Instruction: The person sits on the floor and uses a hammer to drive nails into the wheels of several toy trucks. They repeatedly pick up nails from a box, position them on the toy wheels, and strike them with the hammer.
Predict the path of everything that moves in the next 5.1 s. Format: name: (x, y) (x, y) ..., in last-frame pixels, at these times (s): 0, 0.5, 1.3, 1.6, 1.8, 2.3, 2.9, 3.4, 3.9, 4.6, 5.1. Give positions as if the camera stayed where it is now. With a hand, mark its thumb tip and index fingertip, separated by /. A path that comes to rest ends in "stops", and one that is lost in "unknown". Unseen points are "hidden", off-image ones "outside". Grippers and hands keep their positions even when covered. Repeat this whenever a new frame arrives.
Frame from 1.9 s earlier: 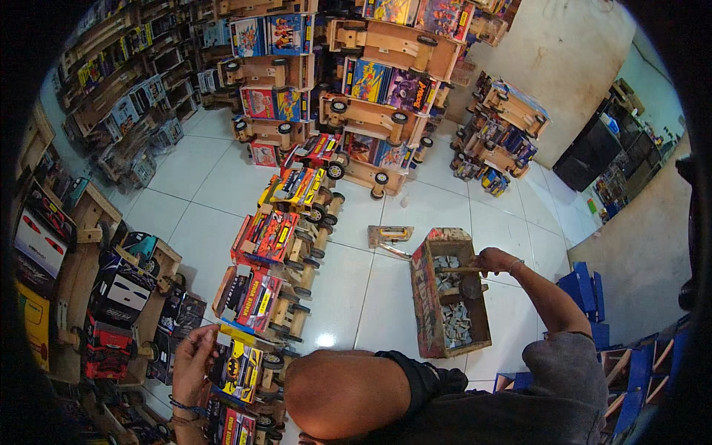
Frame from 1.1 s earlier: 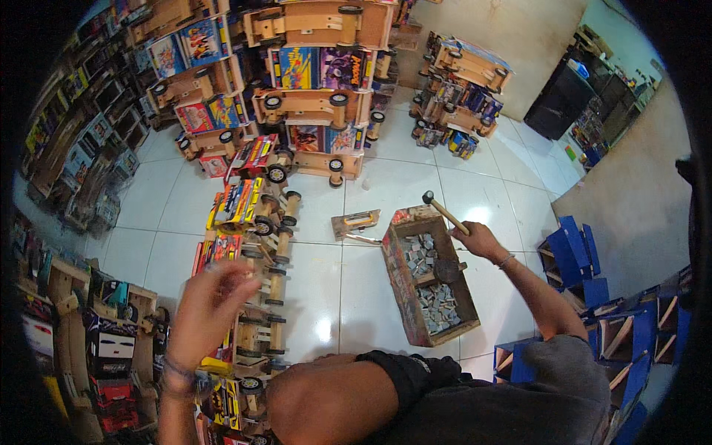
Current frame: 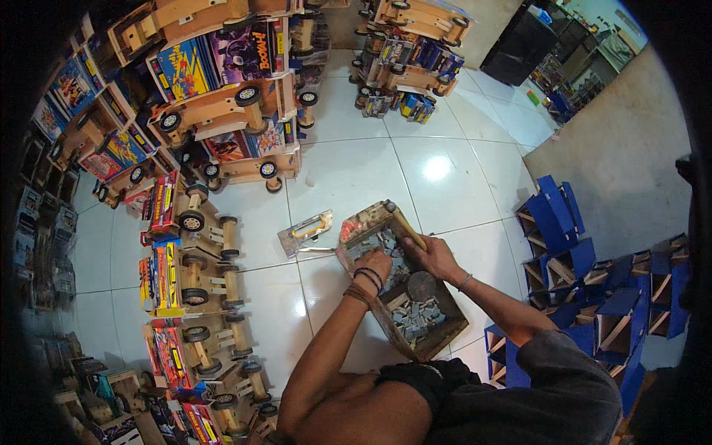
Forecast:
wooden-handled hammer: (409, 230) (410, 227) (126, 420) outside outside (210, 422) (235, 415) (249, 425) (248, 438) stops
small grey piece with nail: hidden (382, 236) outside outside outside outside outside stops
left hand: (388, 268)/(381, 263) (383, 232)/(387, 231) outside outside outside outside outside stops
right hand: (407, 241)/(408, 239) (408, 237)/(410, 239) outside/(151, 438) outside outside (239, 440)/(230, 423) (268, 435)/(241, 407) (277, 437)/(247, 417) (277, 444)/(241, 432) (281, 434)/outside (277, 434)/(240, 444)

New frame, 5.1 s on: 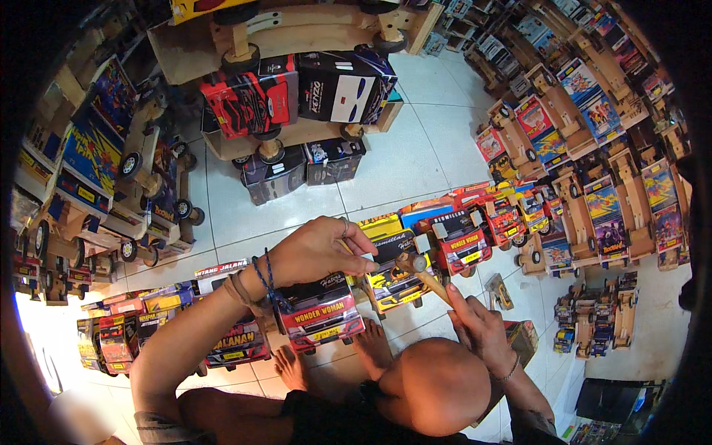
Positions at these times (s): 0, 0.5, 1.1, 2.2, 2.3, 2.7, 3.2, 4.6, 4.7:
wooden-handled hammer: (438, 289) (435, 287) (444, 285) (437, 287) (434, 284) (517, 286) (519, 406) (475, 394) (475, 394)
left hand: (371, 269)/(372, 255) (372, 271)/(371, 255) (373, 270)/(368, 256) (375, 267)/(370, 255) (375, 267)/(372, 254) (350, 283)/(359, 253) (343, 248)/(351, 218) (414, 300)/(426, 276) (419, 309)/(430, 285)
right hand: (454, 318)/(450, 285) (453, 317)/(449, 284) (458, 317)/(456, 281) (456, 314)/(452, 280) (452, 315)/(449, 282) (495, 302)/(484, 315) (514, 394)/(509, 402) (458, 391)/(458, 392) (459, 395)/(461, 395)

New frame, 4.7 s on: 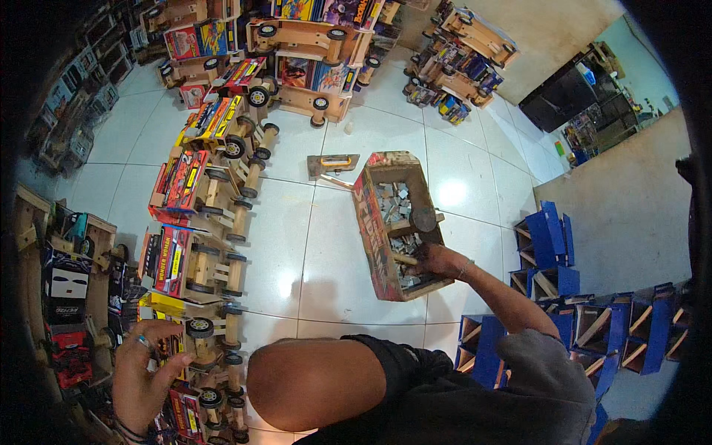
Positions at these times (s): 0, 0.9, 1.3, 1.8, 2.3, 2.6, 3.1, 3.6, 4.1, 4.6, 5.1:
wooden-handled hammer: (414, 261) (418, 264) (418, 264) (418, 264) (418, 264) (418, 264) (418, 264) (408, 251) (413, 247) (418, 244) (423, 240)
small grey piece with nail: hidden hidden hidden hidden hidden (308, 278) (299, 278) (254, 280) (132, 364) (162, 372) (162, 367)
left hand: (185, 361)/(173, 336) (248, 376)/(241, 350) (241, 366)/(236, 344) (263, 359)/(269, 340) (277, 307)/(278, 294) (305, 288)/(298, 270) (303, 290)/(289, 273) (262, 284)/(251, 271) (137, 370)/(132, 358) (166, 380)/(165, 365) (161, 373)/(162, 359)
right hand: (408, 272)/(415, 264) (409, 247)/(411, 243) (411, 246)/(413, 238) (418, 253)/(417, 245) (419, 257)/(419, 255) (322, 279)/(317, 272) (309, 269)/(298, 265) (389, 256)/(387, 256) (417, 259)/(416, 241) (416, 255)/(420, 240) (424, 287)/(425, 270)

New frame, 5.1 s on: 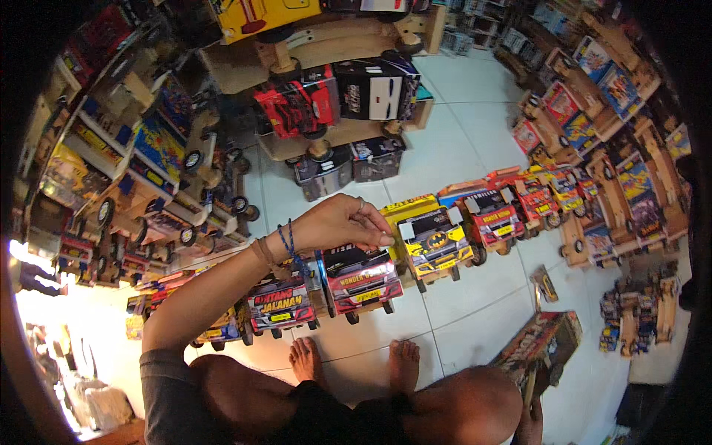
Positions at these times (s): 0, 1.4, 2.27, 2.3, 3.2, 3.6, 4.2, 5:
wooden-handled hammer: (531, 384) (462, 304) (434, 302) (433, 301) (435, 295) (430, 292) (422, 291) (435, 286)
small grey piece with nail: (386, 238) (396, 246) stops
left hand: (386, 240)/(388, 234) (393, 252)/(395, 243) stops
right hand: (525, 403)/(522, 398) (455, 333)/(451, 315) (445, 336)/(450, 298) (444, 336)/(449, 298) (446, 331)/(450, 293) (447, 328)/(447, 290) (446, 326)/(440, 288) (457, 324)/(455, 285)

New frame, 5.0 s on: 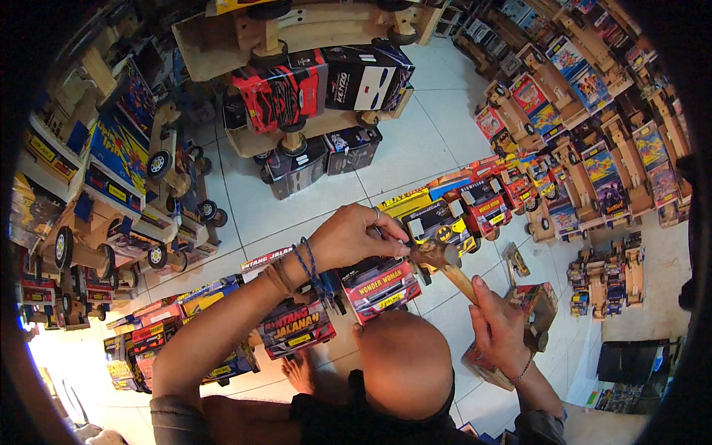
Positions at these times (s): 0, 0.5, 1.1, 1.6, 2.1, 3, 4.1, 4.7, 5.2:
wooden-handled hammer: (461, 281) (436, 288) (498, 357) (451, 355) (456, 355) (456, 355) hidden hidden (497, 317)
small grey piece with nail: hidden hidden hidden hidden hidden (473, 267) (365, 262) (342, 267) (348, 268)
left hand: (395, 251)/(401, 241) (398, 251)/(401, 242) (379, 245)/(379, 235) (356, 239)/(354, 226) (336, 206)/(328, 204) (452, 282)/(452, 256) (360, 255)/(362, 239) (340, 274)/(344, 260) (347, 274)/(345, 263)
right hand: (469, 312)/(468, 276) (460, 316)/(451, 283) (479, 368)/(487, 361) (439, 353)/(444, 349) (519, 320)/(520, 319) (490, 280)/(481, 263) (443, 267)/(441, 255) (435, 359)/(434, 358) (489, 337)/(482, 329)

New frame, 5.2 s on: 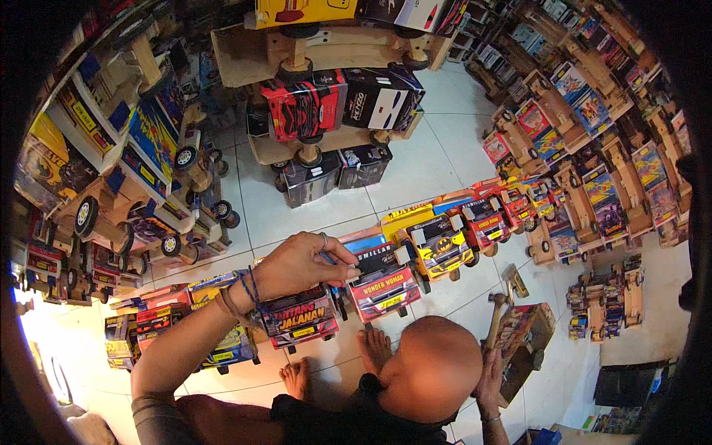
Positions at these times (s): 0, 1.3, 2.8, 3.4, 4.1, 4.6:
wooden-handled hammer: (493, 332) (429, 298) (422, 300) (426, 301) (482, 325) (421, 359)
left hand: (352, 275)/(351, 266) (356, 274)/(355, 268) (356, 275)/(355, 269) (357, 274)/(355, 268) (351, 275)/(347, 269) (317, 233)/(316, 230)
right hand: (484, 350)/(478, 343) (445, 334)/(441, 295) (442, 335)/(432, 302) (442, 336)/(433, 303) (470, 338)/(477, 329) (419, 369)/(428, 367)

